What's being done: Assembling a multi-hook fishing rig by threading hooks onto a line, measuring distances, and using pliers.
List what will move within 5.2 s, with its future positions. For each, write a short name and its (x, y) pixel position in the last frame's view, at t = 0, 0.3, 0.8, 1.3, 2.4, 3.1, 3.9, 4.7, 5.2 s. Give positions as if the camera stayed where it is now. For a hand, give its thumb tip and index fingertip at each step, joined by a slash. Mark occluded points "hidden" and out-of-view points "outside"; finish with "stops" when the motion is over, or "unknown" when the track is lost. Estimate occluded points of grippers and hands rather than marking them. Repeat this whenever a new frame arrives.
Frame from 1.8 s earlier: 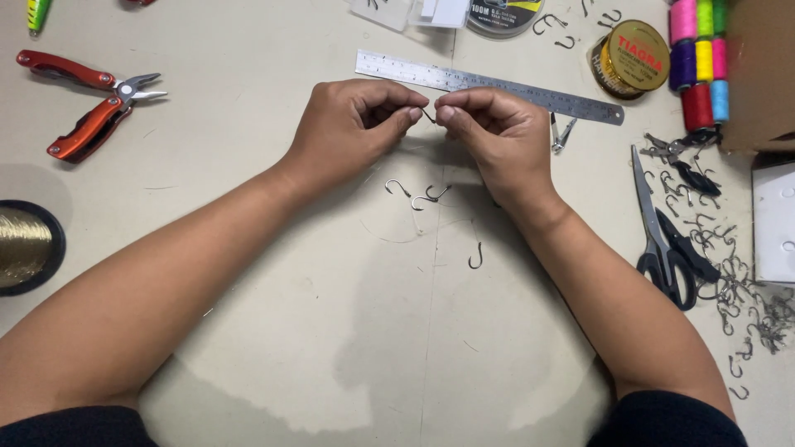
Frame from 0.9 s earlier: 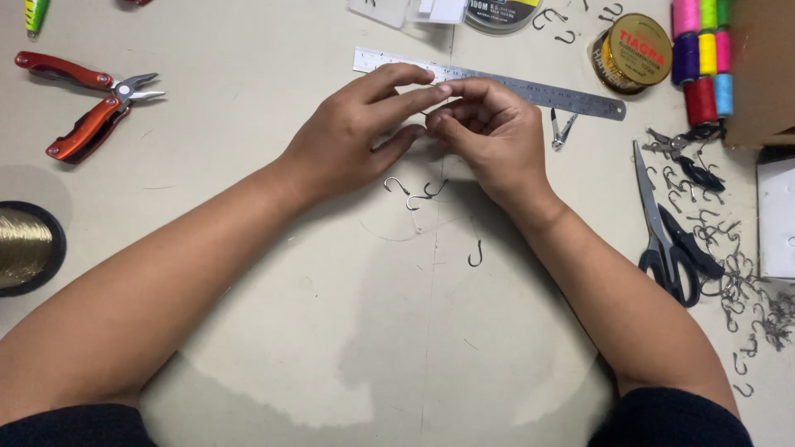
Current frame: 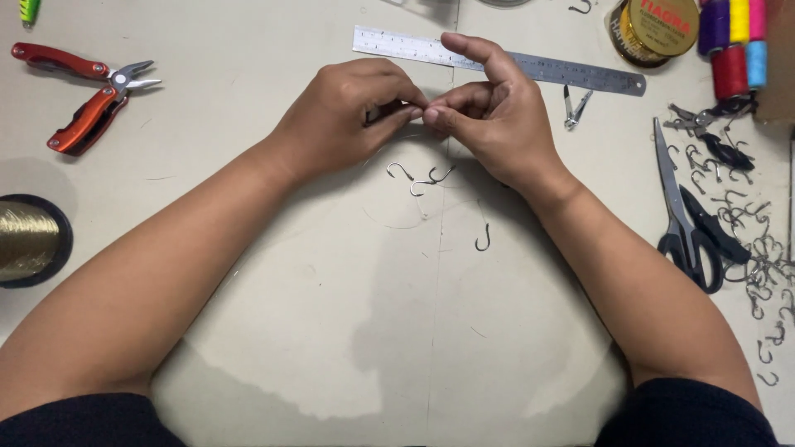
small dark fishing hook: (420, 109) (409, 100) (413, 93) (411, 95) (408, 91) (411, 91) (426, 99) (418, 97) (419, 100)
thin clear fishing line: (429, 125) (426, 115) (428, 104) (431, 100) (444, 95) (447, 93) (432, 104) stops
left hand: (419, 112)/(424, 109) (412, 104)/(413, 100) (413, 94)/(413, 94) (410, 97)/(411, 96) (405, 97)/(406, 95) (407, 91)/(410, 95) (420, 98)/(422, 97) (423, 109)/(423, 96) (418, 104)/(421, 99)
right hand: (426, 113)/(447, 40) (439, 87)/(451, 41) (431, 103)/(427, 94) (442, 98)/(443, 103) (475, 88)/(473, 97) (482, 87)/(476, 98) (435, 97)/(435, 104) stops

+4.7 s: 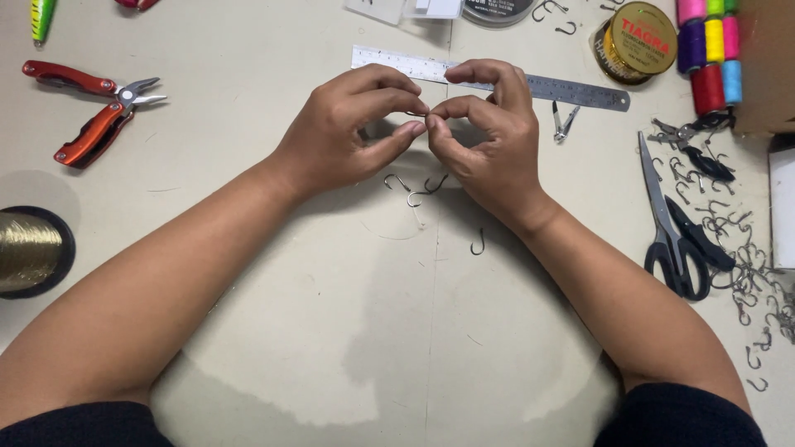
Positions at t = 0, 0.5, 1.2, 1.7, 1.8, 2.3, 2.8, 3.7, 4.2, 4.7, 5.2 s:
left hand: (421, 125)/(421, 112) (416, 120)/(419, 115) (414, 117)/(411, 115) (412, 115)/(417, 101) (416, 116)/(422, 102) (414, 110)/(420, 115) (408, 108)/(418, 118) (413, 105)/(411, 113) (409, 107)/(408, 114) (405, 105)/(406, 114) (412, 110)/(411, 115)
right hand: (433, 114)/(434, 123) (435, 114)/(436, 123) (434, 113)/(435, 122) (435, 112)/(436, 121) (438, 112)/(439, 121) (435, 113)/(438, 126) (438, 111)/(438, 124) (457, 97)/(446, 93) (435, 111)/(437, 112) (437, 109)/(434, 113) (428, 117)/(427, 117)

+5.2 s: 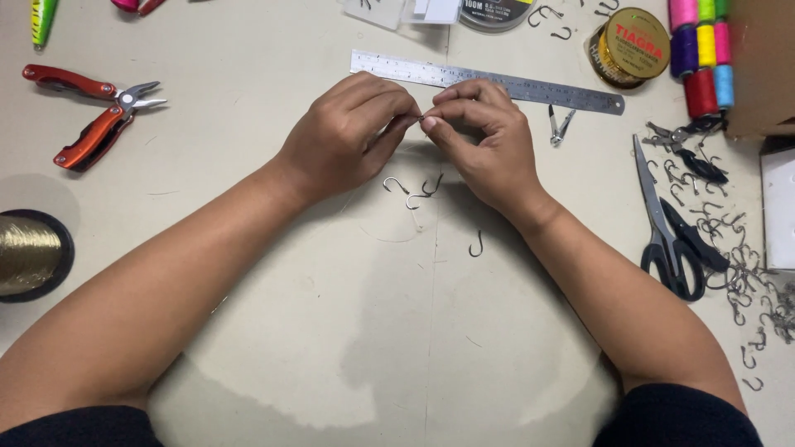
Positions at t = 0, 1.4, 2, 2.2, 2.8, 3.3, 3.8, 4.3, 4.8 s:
small dark fishing hook: (417, 115) (413, 105) (422, 105) (435, 96) (428, 105) (430, 117) (434, 117) (440, 113) (428, 98)
dark fishing hook tied to line: (431, 186) (422, 173) (425, 163) stops
thin clear fishing line: (424, 122) (415, 119) (423, 118) (434, 112) (431, 116) (439, 123) (441, 123) (440, 122) (442, 114)
left hand: (411, 114)/(410, 118) (404, 110)/(401, 107) (410, 108)/(408, 104) (424, 100)/(427, 101) (418, 105)/(408, 109) (404, 104)/(411, 115) (415, 105)/(421, 116) (417, 97)/(420, 113) (412, 84)/(413, 95)
right hand: (426, 121)/(425, 120) (417, 117)/(415, 111) (422, 119)/(420, 112) (436, 110)/(435, 107) (449, 112)/(444, 117) (454, 96)/(455, 103) (455, 98)/(456, 102) (442, 115)/(444, 114) (463, 92)/(452, 85)

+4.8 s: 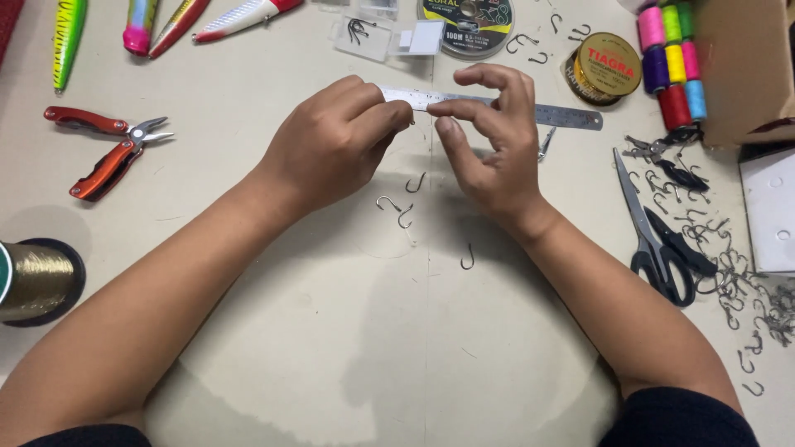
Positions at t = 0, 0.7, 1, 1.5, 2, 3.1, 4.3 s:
small dark fishing hook: (410, 122) (412, 124) (412, 125) (414, 133) (419, 138) (415, 127) (413, 132)
left hand: (395, 111)/(396, 120) (396, 120)/(402, 125) (394, 118)/(396, 126) (398, 120)/(401, 134) (399, 122)/(402, 138) (385, 110)/(406, 119) (390, 116)/(397, 130)
right hand: (441, 116)/(431, 110) (411, 131)/(414, 120) (416, 133)/(418, 136) (427, 120)/(432, 123) (428, 121)/(429, 127) (428, 124)/(423, 119) (425, 121)/(429, 127)

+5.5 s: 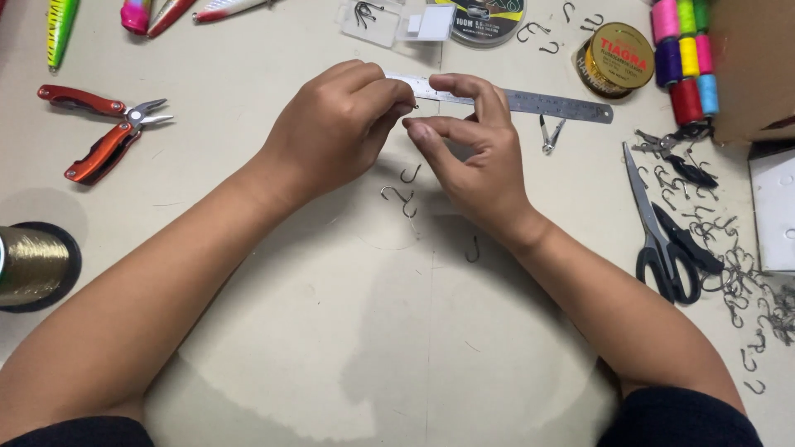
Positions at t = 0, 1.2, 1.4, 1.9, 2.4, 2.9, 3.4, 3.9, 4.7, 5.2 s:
small dark fishing hook: (414, 106) (424, 125) (426, 126) (410, 105) (416, 108) (417, 119) (423, 127) (410, 108) (415, 115) (424, 123)
thin clear fishing line: (411, 120) (428, 130) (428, 132) (425, 114) (416, 122) (419, 127) (427, 133) (421, 117) (418, 126) (427, 129)
left hand: (396, 102)/(399, 105) (400, 109)/(407, 124) (397, 109)/(399, 128) (398, 103)/(398, 104) (398, 110)/(407, 111) (387, 107)/(397, 119) (409, 110)/(394, 130) (396, 104)/(395, 107) (395, 108)/(399, 115) (389, 109)/(408, 120)
right hand: (414, 128)/(406, 130) (438, 105)/(438, 109) (432, 113)/(432, 118) (438, 104)/(432, 99) (411, 127)/(414, 111) (428, 114)/(432, 122) (428, 115)/(428, 118) (433, 113)/(423, 105) (421, 121)/(425, 131) (433, 107)/(434, 112)

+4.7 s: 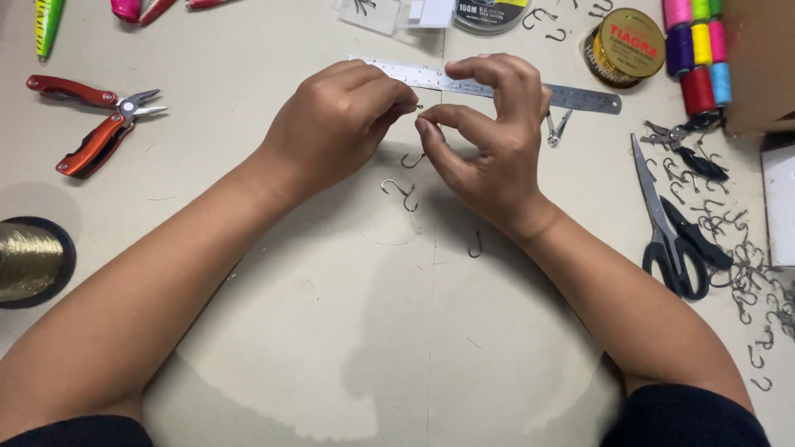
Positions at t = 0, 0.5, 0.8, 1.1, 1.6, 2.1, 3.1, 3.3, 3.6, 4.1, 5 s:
dark fishing hook tied to line: (412, 160) (414, 162) (411, 161) (410, 162) (406, 151) (412, 158) (406, 166) (405, 166) (403, 147) (403, 159) (403, 159)
right hand: (423, 111)/(427, 122) (436, 97)/(436, 102) (426, 117)/(422, 120) (457, 85)/(445, 81) (420, 109)/(422, 107) (435, 105)/(439, 114) (440, 95)/(432, 98) (439, 98)/(431, 90) (415, 112)/(419, 92) (421, 112)/(423, 114) (451, 88)/(445, 84)

